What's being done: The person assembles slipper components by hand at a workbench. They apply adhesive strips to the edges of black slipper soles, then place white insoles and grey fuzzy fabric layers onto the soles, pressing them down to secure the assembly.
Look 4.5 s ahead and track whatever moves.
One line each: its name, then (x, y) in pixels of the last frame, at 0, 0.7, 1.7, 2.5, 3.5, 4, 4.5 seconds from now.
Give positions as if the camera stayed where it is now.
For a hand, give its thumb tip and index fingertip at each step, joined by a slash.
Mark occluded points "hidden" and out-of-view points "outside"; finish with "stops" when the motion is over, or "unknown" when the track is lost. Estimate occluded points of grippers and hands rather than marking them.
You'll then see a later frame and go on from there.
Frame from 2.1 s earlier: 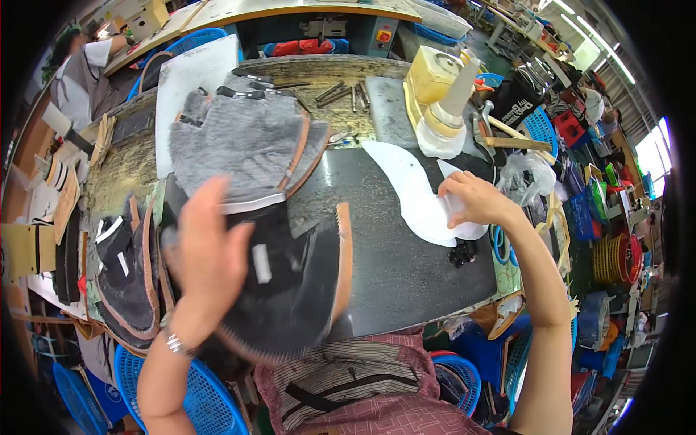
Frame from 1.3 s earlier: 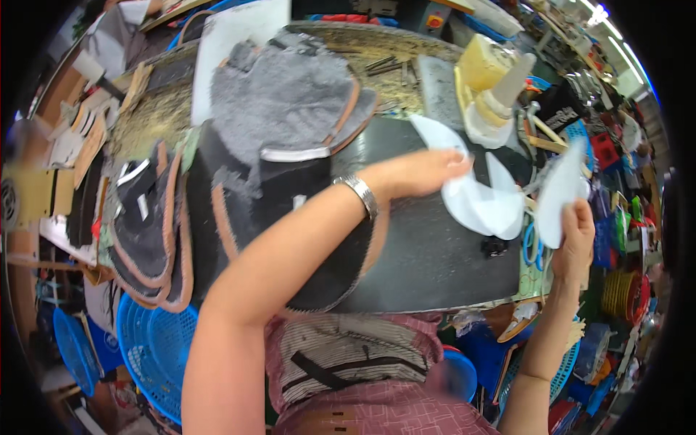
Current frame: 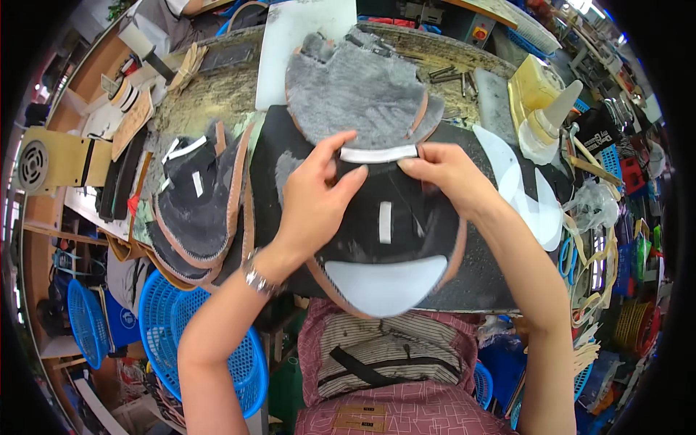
black slipper upper with grey fuzzy lining: (383, 231) (401, 268) (396, 289) (405, 301) (405, 287) (413, 272) (413, 267)
left hand: (355, 173)/(349, 141) (404, 310)/(418, 297) (386, 252)/(396, 232) (372, 254)/(393, 247) (415, 228)/(420, 201) (429, 254)/(441, 212) (440, 270)/(444, 217)
right hand: (400, 163)/(405, 176) (454, 273)/(450, 262) (440, 253)/(433, 234) (461, 280)/(440, 252) (447, 332)/(431, 313) (463, 317)/(441, 301) (485, 291)/(477, 259)

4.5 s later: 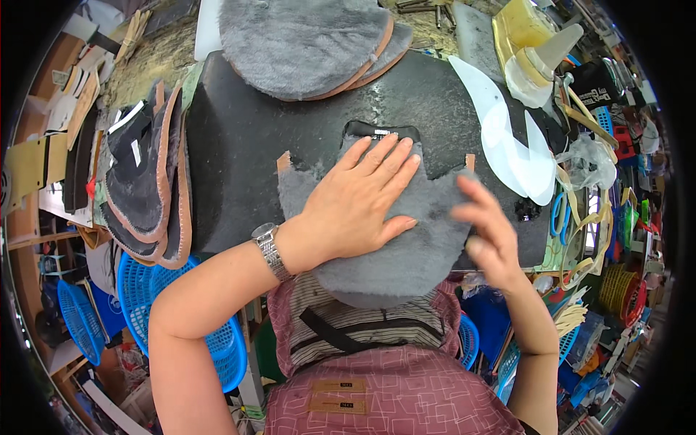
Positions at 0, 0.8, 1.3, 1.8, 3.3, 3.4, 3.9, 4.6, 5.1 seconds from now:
black slipper upper with grey fuzzy lining: (378, 217) (375, 201) (375, 201) (385, 221) (372, 195) (372, 200) (375, 197) stops
left hand: (411, 221)/(413, 159) (419, 310)/(449, 273) (401, 333)/(449, 314) (380, 159)/(393, 127) (346, 274)/(361, 253) (344, 259)/(349, 251) (356, 262)/(380, 217) (370, 135)/(404, 126) (384, 165)/(410, 141)
right hand: (466, 248)/(455, 209) (472, 172)/(479, 151) (459, 160)/(461, 138) (431, 155)/(417, 137) (409, 268)/(392, 222) (406, 270)/(393, 224) (389, 257)/(384, 235) (404, 255)/(389, 240) (394, 275)/(390, 265)

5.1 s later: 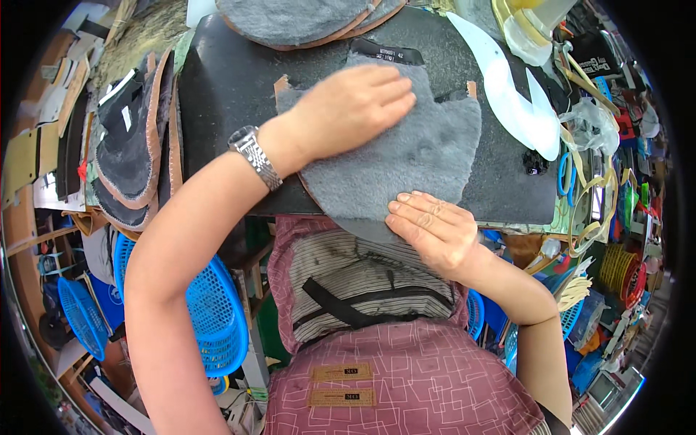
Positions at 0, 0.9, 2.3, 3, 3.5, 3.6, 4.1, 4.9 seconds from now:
black slipper upper with grey fuzzy lining: (383, 147) (388, 156) (392, 177) (396, 166) (399, 179) (403, 173) (413, 159) (432, 118)
left hand: (386, 113)/(413, 88) (416, 140)/(425, 87) (422, 154)/(435, 104) unknown
right hand: (403, 229)/(398, 217) (381, 245)/(374, 222) (421, 296)/(428, 289) (449, 236)/(441, 219) (445, 266)/(437, 250) (435, 331)/(424, 326) (435, 258)/(429, 240) (370, 178)/(380, 131)

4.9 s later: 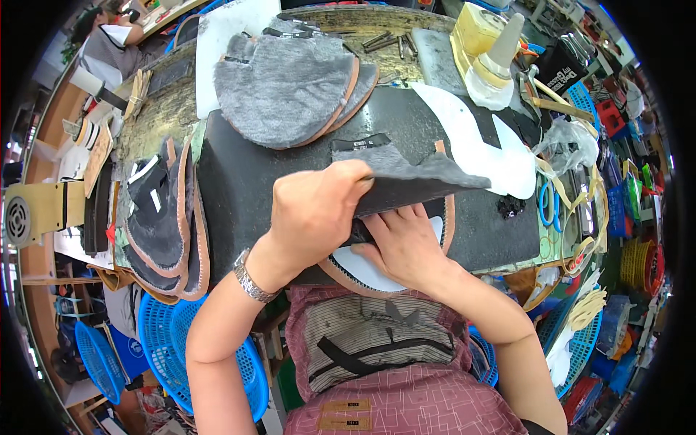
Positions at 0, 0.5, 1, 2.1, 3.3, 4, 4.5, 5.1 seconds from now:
black slipper upper with grey fuzzy lining: (391, 201) (383, 224) (385, 230) (393, 224) (394, 225) (398, 233) (389, 212) (379, 187)
left hand: (366, 177)/(363, 167) (365, 142)/(356, 136) (378, 175)/(389, 166) (390, 163)/(400, 152) (395, 174)/(405, 161) (424, 196)/(414, 154) (413, 272)/(422, 241) (390, 261)/(398, 227)
right hand: (360, 249)/(364, 210) (355, 242)/(358, 205) (426, 251)/(447, 206) (450, 257)/(434, 244) (429, 276)/(411, 264) (479, 276)/(471, 267) (453, 269)/(441, 255) (516, 52)/(525, 41)

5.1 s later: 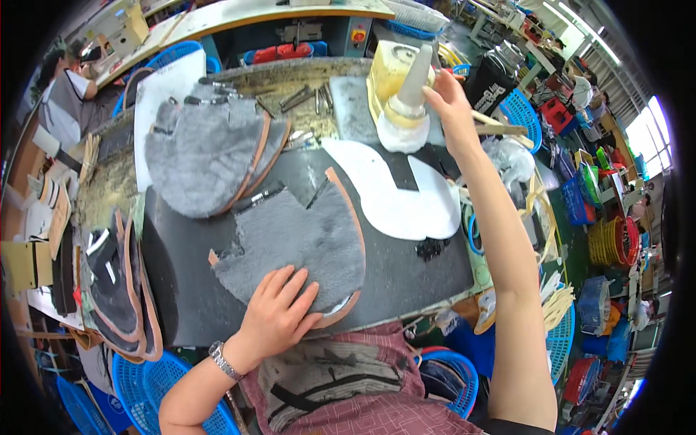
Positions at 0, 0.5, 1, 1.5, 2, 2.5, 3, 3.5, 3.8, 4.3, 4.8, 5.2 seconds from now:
black slipper upper with grey fuzzy lining: (296, 250) (289, 254) (291, 253) (284, 245) (292, 246) (280, 249) (284, 261) (182, 159) stops
black slipper upper with grey fuzzy lining: (114, 281) (114, 281) (114, 281) (114, 281) (114, 281) (114, 281) (114, 281) (137, 272) (115, 292) (260, 271) stops
white crescent-shaped insert: (359, 165) (359, 165) (359, 165) (359, 165) (359, 165) (359, 165) (359, 165) (359, 165) (359, 165) (365, 176) (368, 185) (228, 110)
cone-shaped glue pot cap: (411, 89) (432, 57) (415, 31) stops
black glue brush: hidden (406, 106) (409, 99) (448, 130) (296, 287) (370, 265) (416, 101) (401, 98) stops
left hand: (313, 318)/(313, 288) (314, 323)/(313, 301) (299, 308)/(300, 291) (284, 300)/(286, 284) (278, 240)/(271, 256) (270, 261)/(270, 269) (262, 214)/(252, 206) (95, 251)/(78, 250) (69, 300)/(61, 294) (341, 157)/(353, 137) (357, 161)/(359, 155) (217, 133)/(227, 136)
right hand: (425, 86)/(439, 70) (432, 21)/(427, 31) (421, 67)/(425, 80) (458, 120)/(460, 129) (281, 306)/(285, 285) (367, 277)/(364, 260) (428, 86)/(439, 69) (318, 211)/(310, 189) (439, 195)/(444, 182) (392, 221)/(393, 205) (393, 229)/(393, 213) (391, 224)/(391, 195)

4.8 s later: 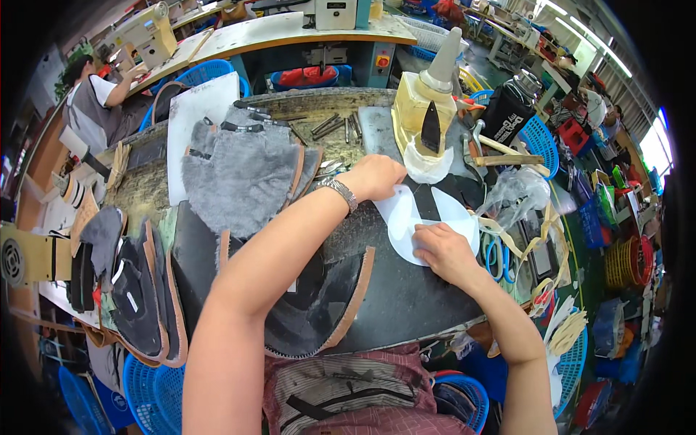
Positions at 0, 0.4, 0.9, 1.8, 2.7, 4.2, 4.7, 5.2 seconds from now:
black slipper upper with grey fuzzy lining: (299, 294) (299, 294) (299, 294) (306, 285) (320, 319) (318, 332) (316, 328) (327, 320)
white crescent-shaped insert: (397, 212) (276, 139) (303, 307) (312, 326) (348, 364) hidden hidden hidden
left hand: (387, 189)/(389, 183) (266, 160)/(274, 163) (253, 304)/(243, 275) (287, 237)/(276, 214) (298, 334)/(303, 316) (291, 302)/(300, 284) (298, 280)/(299, 263) (322, 291)/(326, 259)
right hand: (419, 255)/(419, 240) (417, 251)/(419, 223) (339, 298)/(336, 294) (324, 242)/(340, 245) (360, 292)/(346, 269) (342, 296)/(327, 282) (376, 300)/(356, 270) (398, 324)/(362, 322)

